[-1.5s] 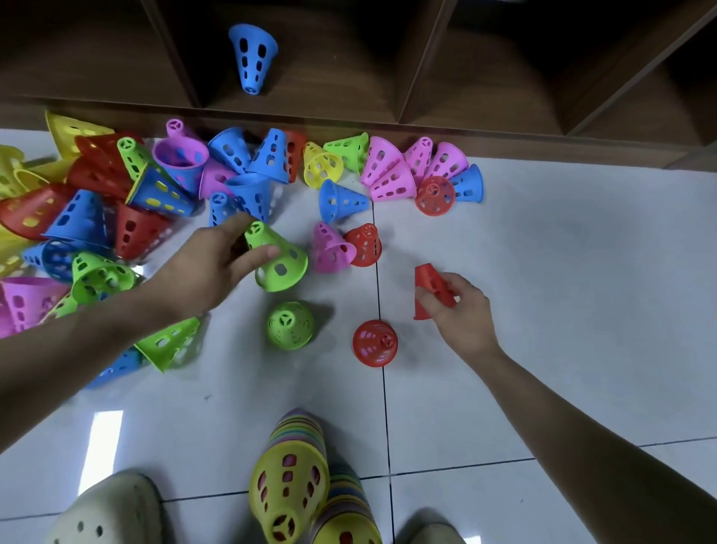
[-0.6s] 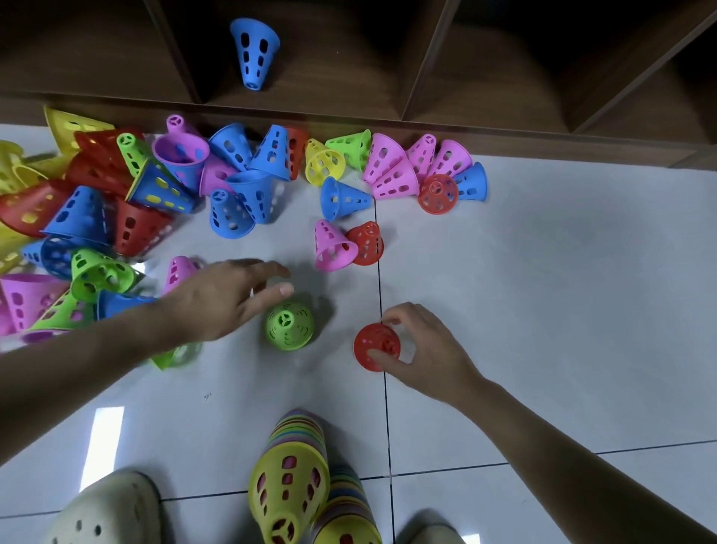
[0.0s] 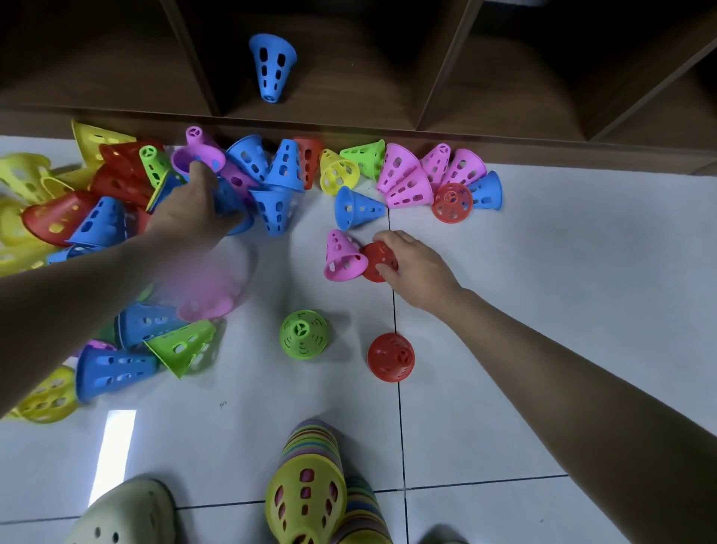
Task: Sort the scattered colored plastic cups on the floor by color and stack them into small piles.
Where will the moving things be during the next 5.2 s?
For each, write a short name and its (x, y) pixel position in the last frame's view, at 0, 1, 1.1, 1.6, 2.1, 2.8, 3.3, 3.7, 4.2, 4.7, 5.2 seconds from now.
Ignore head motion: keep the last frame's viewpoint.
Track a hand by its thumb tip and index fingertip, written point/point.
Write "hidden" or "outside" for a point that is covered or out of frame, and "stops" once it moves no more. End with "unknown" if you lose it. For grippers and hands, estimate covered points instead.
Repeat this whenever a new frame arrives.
blue plastic cup: (233, 211) (238, 238) (242, 244) (306, 302) (299, 336) (304, 335) (304, 335) (304, 335) (304, 335) hidden hidden
blue plastic cup: (272, 209) (272, 209) (272, 209) (272, 209) (272, 209) (272, 209) (313, 205) (306, 223) (273, 272) (299, 331) (304, 337)
red plastic cup: (379, 260) (401, 362) (399, 361) (391, 359) (392, 343) (392, 343) (392, 343) (392, 343) (392, 343) hidden hidden
red plastic cup: (451, 203) (451, 203) (451, 203) (451, 203) (451, 203) (448, 187) (448, 198) (436, 252) (416, 325) (396, 344) (391, 345)
left hand: (241, 214)/(214, 189) (232, 236)/(224, 212) (237, 246)/(231, 223) (297, 313)/(283, 282) (295, 352)/(298, 319) (283, 219)/(263, 191) (315, 228)/(298, 195) (303, 237)/(281, 223) (277, 275)/(268, 262) (295, 342)/(298, 312) (288, 337)/(288, 310)
right hand: (381, 267)/(377, 238) (394, 374)/(402, 346) (390, 378)/(397, 345) (386, 378)/(393, 343) (396, 367)/(404, 302) (440, 199)/(464, 173) (443, 196)/(455, 177) (435, 255)/(443, 236) (415, 323)/(416, 305) (401, 356)/(400, 332) (401, 291)/(398, 296)

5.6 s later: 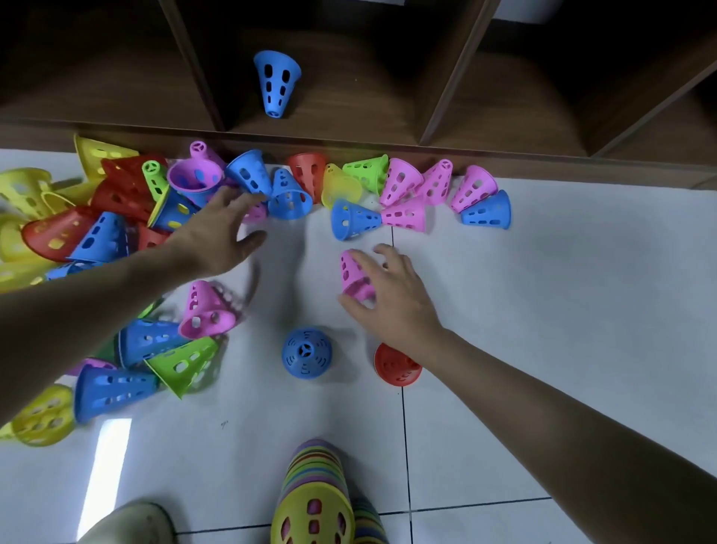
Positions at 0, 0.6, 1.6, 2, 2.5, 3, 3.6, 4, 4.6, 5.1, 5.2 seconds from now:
blue plastic cup: (288, 195) (284, 244) (295, 321) (312, 342) (312, 357) (312, 357) (312, 357) (312, 357) hidden hidden hidden
blue plastic cup: (353, 220) (353, 220) (353, 220) (353, 220) (353, 220) (344, 237) (303, 285) (283, 328) (311, 352) (307, 359) (307, 359)
pink plastic cup: (356, 276) (366, 286) (416, 342) (401, 361) (398, 361) (398, 361) (398, 361) (398, 361) hidden hidden hidden
pink plastic cup: (407, 215) (407, 215) (407, 215) (407, 215) (407, 215) (401, 220) (431, 286) (447, 334) (399, 363) stops
left hand: (263, 237)/(260, 196) (297, 246)/(281, 224) (314, 328)/(303, 299) (330, 354)/(318, 318) (340, 262)/(341, 226) (343, 247)/(335, 218) (316, 307)/(295, 282) (302, 359)/(288, 326) (320, 378)/(315, 333) (329, 240)/(331, 196) (327, 237)/(335, 184)
right hand: (342, 297)/(354, 257) (354, 304)/(369, 253) (405, 357)/(420, 330) (397, 384)/(407, 347) (420, 265)/(421, 247) (404, 245)/(411, 205) (416, 288)/(418, 283) (439, 317)/(446, 336) (412, 366)/(412, 346) (480, 240)/(504, 204) (482, 239)/(509, 196)

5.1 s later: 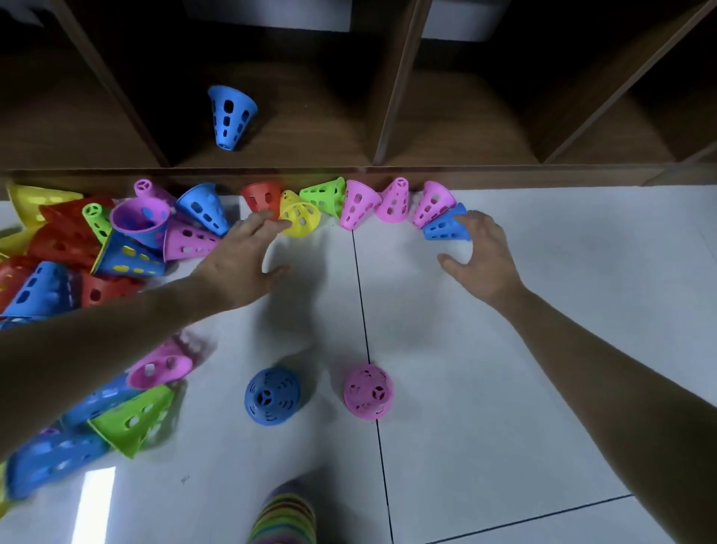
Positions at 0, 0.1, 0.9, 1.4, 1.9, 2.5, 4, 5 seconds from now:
yellow plastic cup: (298, 214) (298, 214) (293, 251) (266, 292) (257, 371) (274, 400) stops
red plastic cup: (262, 199) (262, 199) (262, 199) (262, 199) (262, 199) (262, 199) (252, 252) (262, 381)
blue plastic cup: (446, 225) (446, 225) (458, 260) (430, 311) (393, 389) (367, 393) stops
pink plastic cup: (432, 203) (432, 203) (432, 203) (432, 203) (432, 203) (432, 203) (432, 254) (394, 347)
left hand: (284, 271)/(283, 225) (284, 268)/(288, 213) (308, 251)/(296, 237) (278, 305)/(255, 288) (264, 408)/(265, 366) (261, 330)/(266, 292) (254, 265)/(252, 234) (273, 409)/(268, 365)
right hand: (440, 257)/(460, 219) (443, 254)/(465, 209) (456, 270)/(472, 253) (420, 312)/(440, 326) (386, 393)/(392, 376) (393, 315)/(399, 309) (424, 261)/(433, 249) (378, 357)/(383, 341)

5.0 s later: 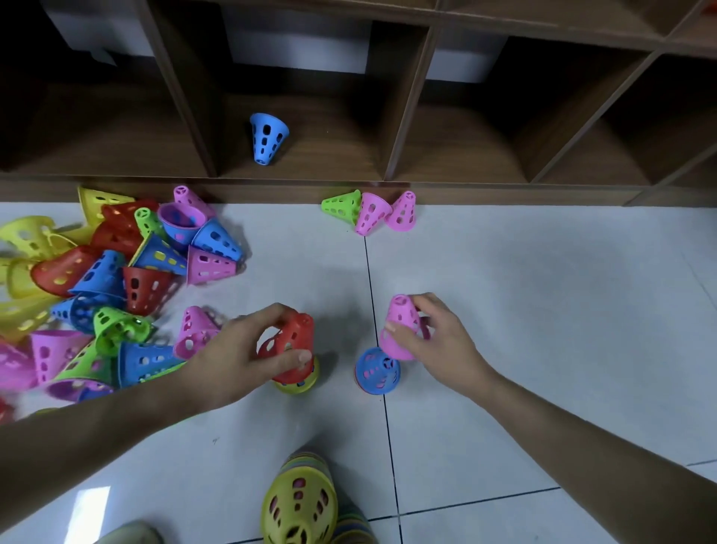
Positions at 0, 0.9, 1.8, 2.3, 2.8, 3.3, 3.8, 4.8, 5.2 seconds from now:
red plastic cup: (290, 348) (294, 373) (294, 373) (294, 373) (294, 373) (294, 373) hidden hidden hidden
blue plastic cup: (268, 137) (268, 137) (272, 136) (287, 167) (290, 227) (293, 326) (293, 371) stops
green plastic cup: (344, 206) (344, 206) (344, 206) (344, 206) (344, 206) (344, 206) (344, 206) (332, 213) (318, 246)
pink plastic cup: (401, 326) (378, 371) (378, 371) (378, 371) (378, 371) (378, 371) hidden hidden hidden
pink plastic cup: (402, 212) (402, 212) (392, 224) (382, 259) (395, 276) (381, 306) (377, 371) stops
pink plastic cup: (371, 212) (371, 212) (371, 212) (371, 212) (371, 212) (371, 212) (371, 212) (346, 229) (363, 255)
left hand: (306, 356)/(300, 327) (294, 273)/(290, 259) (269, 170)/(267, 105) (285, 187)/(278, 129) (298, 246)/(284, 219) (307, 345)/(296, 316) (295, 350)/(300, 329) (307, 242)/(330, 191) (316, 253)/(317, 232)
right hand: (389, 326)/(393, 313) (403, 256)/(409, 233) (399, 225)/(401, 205) (381, 259)/(377, 239) (392, 276)/(394, 257) (378, 302)/(384, 276) (373, 349)/(375, 332) (351, 235)/(373, 213) (361, 268)/(367, 253)

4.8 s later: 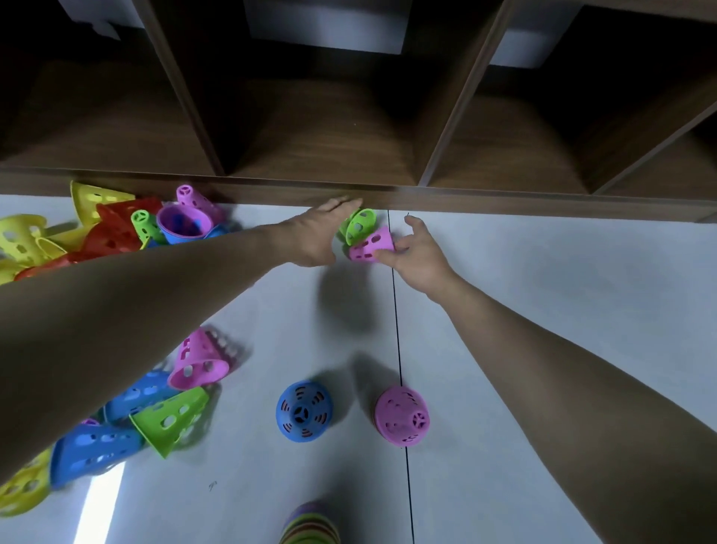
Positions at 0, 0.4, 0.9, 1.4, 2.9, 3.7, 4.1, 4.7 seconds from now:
green plastic cup: (357, 225) (338, 263) (307, 296) (312, 377) (218, 463) (200, 462) (200, 462) hidden
green plastic cup: (169, 419) (169, 419) (169, 419) (169, 419) (169, 419) (167, 437) (115, 431) (205, 470)
pink plastic cup: (373, 246) (391, 279) (408, 312) (432, 407) (285, 464) (240, 460) stops
pink plastic cup: (197, 361) (197, 361) (197, 361) (197, 361) (197, 361) (186, 368) (225, 332) (276, 409)
left hand: (325, 256)/(356, 197) (335, 269)/(337, 243) (339, 303)/(313, 287) (335, 363)/(295, 350) (217, 483)/(227, 416) (155, 465)/(157, 392) (131, 448)/(120, 430) (201, 504)/(202, 446)
right hand: (377, 251)/(404, 223) (387, 291)/(395, 272) (399, 305)/(410, 319) (415, 411)/(421, 368) (295, 475)/(305, 414) (144, 374)/(206, 341) (204, 356)/(229, 337) (255, 443)/(261, 400)

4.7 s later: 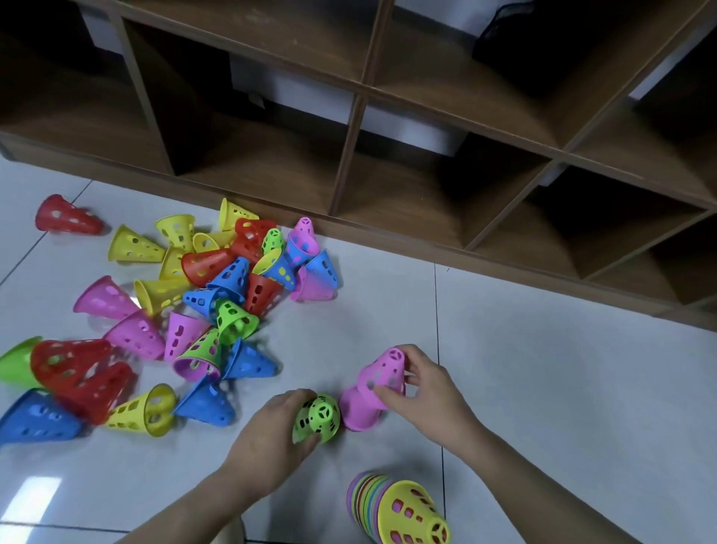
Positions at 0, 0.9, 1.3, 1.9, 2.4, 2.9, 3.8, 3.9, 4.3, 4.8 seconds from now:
blue plastic cup: (249, 361) (242, 380) (267, 376) (326, 414) (313, 418) (313, 418) (313, 418) hidden hidden hidden
blue plastic cup: (206, 403) (206, 403) (206, 403) (206, 403) (206, 403) (214, 399) (288, 398) (306, 399) (328, 416) (319, 419)
pink plastic cup: (382, 378) (361, 406) (361, 406) (361, 406) hidden hidden hidden hidden hidden hidden
pink plastic cup: (311, 286) (311, 286) (301, 289) (382, 349) (358, 404) stops
blue plastic cup: (323, 268) (323, 268) (323, 268) (323, 268) (323, 268) (323, 268) (327, 266) (327, 266) (336, 284) (382, 378)
left hand: (319, 440)/(318, 401) (230, 400)/(234, 362) (286, 396)/(269, 363) (341, 437)/(324, 396) (242, 456)/(275, 406) (179, 412)/(198, 393) (301, 409)/(287, 373) (315, 409)/(302, 373) (337, 431)/(329, 395) (313, 438)/(314, 398)
right hand: (378, 393)/(384, 365) (313, 313)/(315, 278) (299, 308)/(306, 283) (390, 362)/(386, 348) (370, 394)/(370, 387) (340, 313)/(344, 304) (327, 281)/(340, 278) (330, 281)/(339, 281) (358, 295)/(362, 299) (405, 380)/(404, 364)

